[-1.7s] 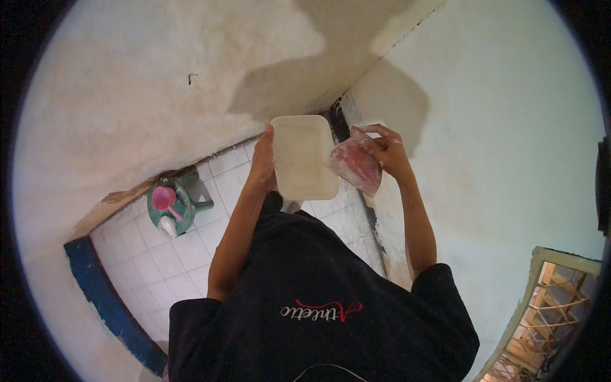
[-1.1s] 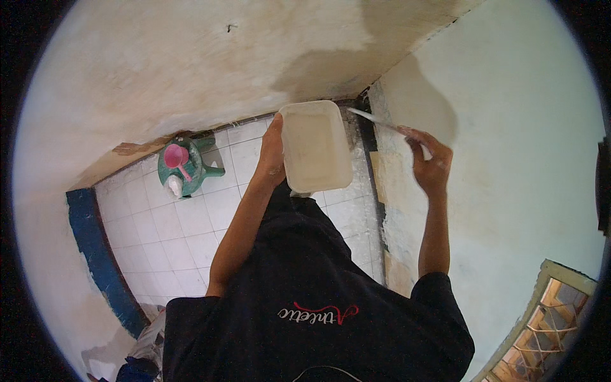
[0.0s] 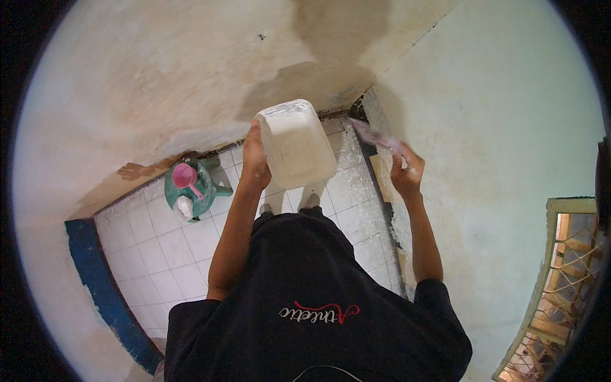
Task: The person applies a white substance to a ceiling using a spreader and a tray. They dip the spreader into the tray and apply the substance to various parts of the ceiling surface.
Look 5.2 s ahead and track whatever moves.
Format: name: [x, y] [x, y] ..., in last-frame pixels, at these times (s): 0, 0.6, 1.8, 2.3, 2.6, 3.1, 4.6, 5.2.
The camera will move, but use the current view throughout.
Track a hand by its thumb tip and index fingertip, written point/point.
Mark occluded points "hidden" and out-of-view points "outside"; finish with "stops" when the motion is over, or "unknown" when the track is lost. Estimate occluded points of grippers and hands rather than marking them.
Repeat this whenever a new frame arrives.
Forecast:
white rectangular plastic tray: [296, 144] [304, 153] [299, 133] [309, 133] [325, 133] [331, 125] [329, 103] [330, 101]
red plastic putty spreader: [376, 138] [331, 139] [344, 144] [370, 112] [351, 83] [341, 73] [358, 65] [348, 57]
left hand: [255, 123]/[277, 118] [266, 130]/[286, 129] [267, 116]/[282, 114] [276, 110]/[290, 109] [293, 107]/[308, 108] [301, 98]/[315, 99] [301, 75]/[313, 76] [305, 73]/[315, 74]
right hand: [394, 150]/[391, 139] [342, 119]/[342, 125] [354, 133]/[356, 136] [376, 94]/[379, 86] [350, 75]/[342, 60] [344, 72]/[329, 60] [348, 52]/[343, 43] [339, 46]/[334, 36]

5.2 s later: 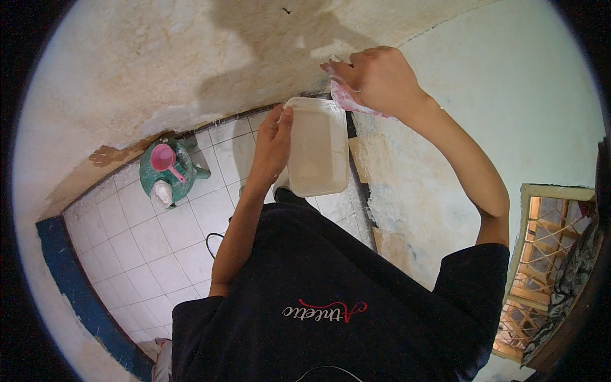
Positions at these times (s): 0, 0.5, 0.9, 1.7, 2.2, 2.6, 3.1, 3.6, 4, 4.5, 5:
white rectangular plastic tray: [317, 146] [317, 146] [310, 145] [309, 148] [300, 146] [295, 145] [314, 160] [311, 160] [311, 159] [312, 163] [307, 157]
red plastic putty spreader: [349, 95] [345, 93] [351, 116] [358, 149] [359, 164] [350, 178] [381, 139] [369, 152] [385, 133] [353, 111] [366, 107]
left hand: [291, 108]/[301, 109] [290, 110]/[300, 108] [283, 111]/[294, 112] [279, 113]/[293, 117] [266, 119]/[281, 120] [261, 124]/[273, 123] [278, 128]/[296, 129] [273, 125]/[294, 129] [273, 122]/[291, 123] [278, 126]/[295, 129] [271, 120]/[288, 124]
right hand: [341, 79]/[336, 65] [336, 82]/[333, 69] [341, 98]/[345, 87] [349, 131]/[346, 118] [350, 136]/[363, 141] [353, 149]/[356, 145] [400, 148]/[397, 143] [386, 180]/[381, 170] [414, 140]/[399, 120] [377, 112]/[342, 93] [381, 109]/[360, 85]

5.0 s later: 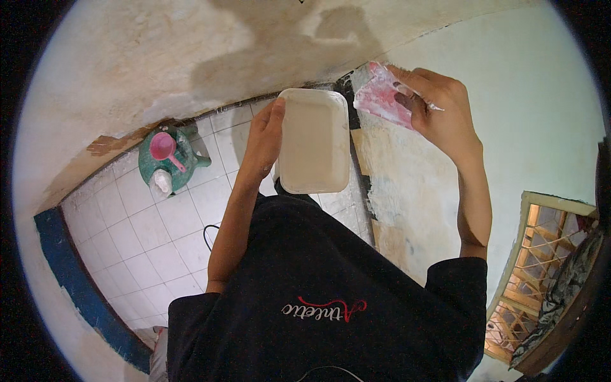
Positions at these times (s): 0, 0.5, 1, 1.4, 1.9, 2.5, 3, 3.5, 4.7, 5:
white rectangular plastic tray: [314, 140] [316, 144] [316, 144] [316, 138] [308, 123] [306, 123] [307, 128] [304, 128] [303, 135] [304, 135]
red plastic putty spreader: [385, 95] [364, 100] [355, 117] [366, 123] [374, 115] [350, 109] [331, 118] [311, 119] [318, 121] [319, 121]
left hand: [280, 99]/[296, 105] [286, 102]/[301, 108] [288, 104]/[300, 110] [281, 103]/[300, 107] [266, 110]/[286, 98] [261, 119]/[277, 103] [265, 127]/[281, 110] [259, 134]/[278, 115] [257, 140]/[272, 124] [261, 140]/[275, 123]
right hand: [399, 99]/[381, 72] [374, 96]/[355, 75] [356, 123]/[348, 93] [390, 132]/[371, 106] [396, 132]/[400, 117] [361, 122]/[368, 124] [334, 133]/[335, 125] [315, 141]/[315, 133] [324, 141]/[326, 134] [326, 137]/[328, 129]

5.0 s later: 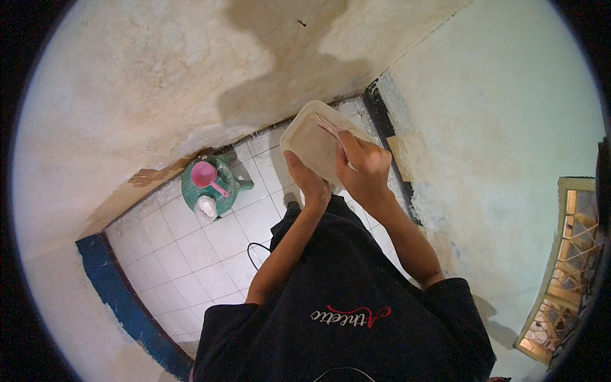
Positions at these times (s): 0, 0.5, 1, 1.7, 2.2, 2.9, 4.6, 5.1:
white rectangular plastic tray: [326, 144] [325, 147] [330, 149] [335, 154] [337, 154] [333, 154] [344, 156] [336, 153]
red plastic putty spreader: [332, 130] [333, 134] [316, 152] [337, 129] [327, 145] [331, 144] [329, 153] [355, 148]
left hand: [284, 154]/[297, 136] [284, 157]/[297, 137] [293, 158]/[305, 142] [297, 159]/[304, 141] [299, 158]/[305, 143] [294, 158]/[308, 142] [309, 151]/[319, 140] [297, 155]/[312, 139]
right hand: [342, 145]/[342, 137] [339, 157]/[339, 149] [325, 171]/[319, 153] [352, 149]/[344, 128] [331, 165]/[326, 145] [334, 164]/[336, 141] [340, 159]/[332, 142] [363, 150]/[363, 139]

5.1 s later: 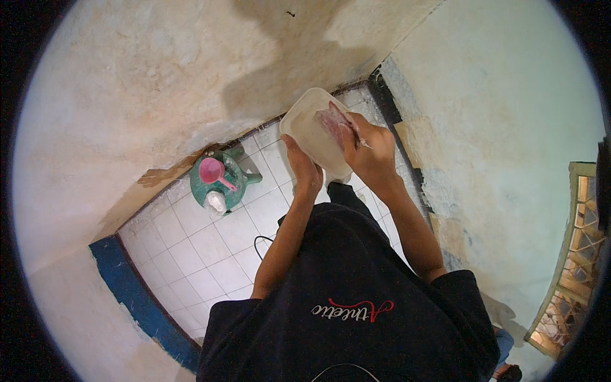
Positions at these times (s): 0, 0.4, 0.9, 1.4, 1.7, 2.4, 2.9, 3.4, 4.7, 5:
white rectangular plastic tray: [323, 133] [325, 137] [326, 141] [327, 145] [326, 147] [325, 148] [327, 149] [335, 149] stops
red plastic putty spreader: [336, 125] [335, 126] [331, 136] [329, 143] [326, 148] [322, 148] [333, 146] stops
right hand: [345, 127]/[344, 116] [348, 123]/[348, 115] [343, 133]/[345, 130] [338, 140]/[342, 136] [333, 149]/[339, 145] [329, 146]/[334, 145] [340, 143]/[343, 139] [349, 140]/[353, 139] [346, 141]/[352, 143] [339, 142]/[346, 143]

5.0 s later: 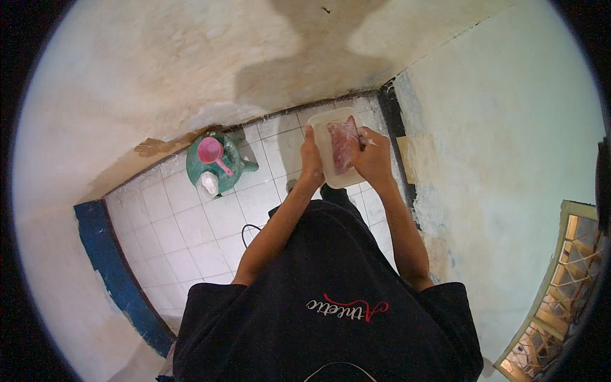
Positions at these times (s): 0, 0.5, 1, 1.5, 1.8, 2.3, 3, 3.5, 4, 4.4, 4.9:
white rectangular plastic tray: [339, 147] [336, 143] [332, 144] [328, 139] [329, 128] [322, 107] [310, 95] [268, 119] [241, 134] [239, 126] [215, 103]
red plastic putty spreader: [345, 144] [341, 140] [332, 144] [328, 136] [333, 119] [323, 101] [315, 83] [277, 115] [259, 130] [252, 126] [225, 99]
left hand: [304, 128]/[331, 128] [303, 123]/[328, 123] [298, 125]/[324, 125] [294, 122]/[320, 121] [293, 113]/[319, 109] [285, 95]/[309, 89] [271, 86]/[302, 76] [233, 109]/[256, 105] [206, 128]/[229, 120] [205, 121]/[227, 112] [185, 103]/[205, 91]
right hand: [349, 139]/[354, 141] [349, 135]/[355, 138] [345, 134]/[349, 137] [341, 130]/[345, 134] [338, 117]/[340, 117] [331, 94]/[336, 96] [320, 78]/[325, 78] [287, 105]/[286, 103] [270, 131]/[265, 125] [261, 124]/[260, 122] [234, 102]/[233, 94]

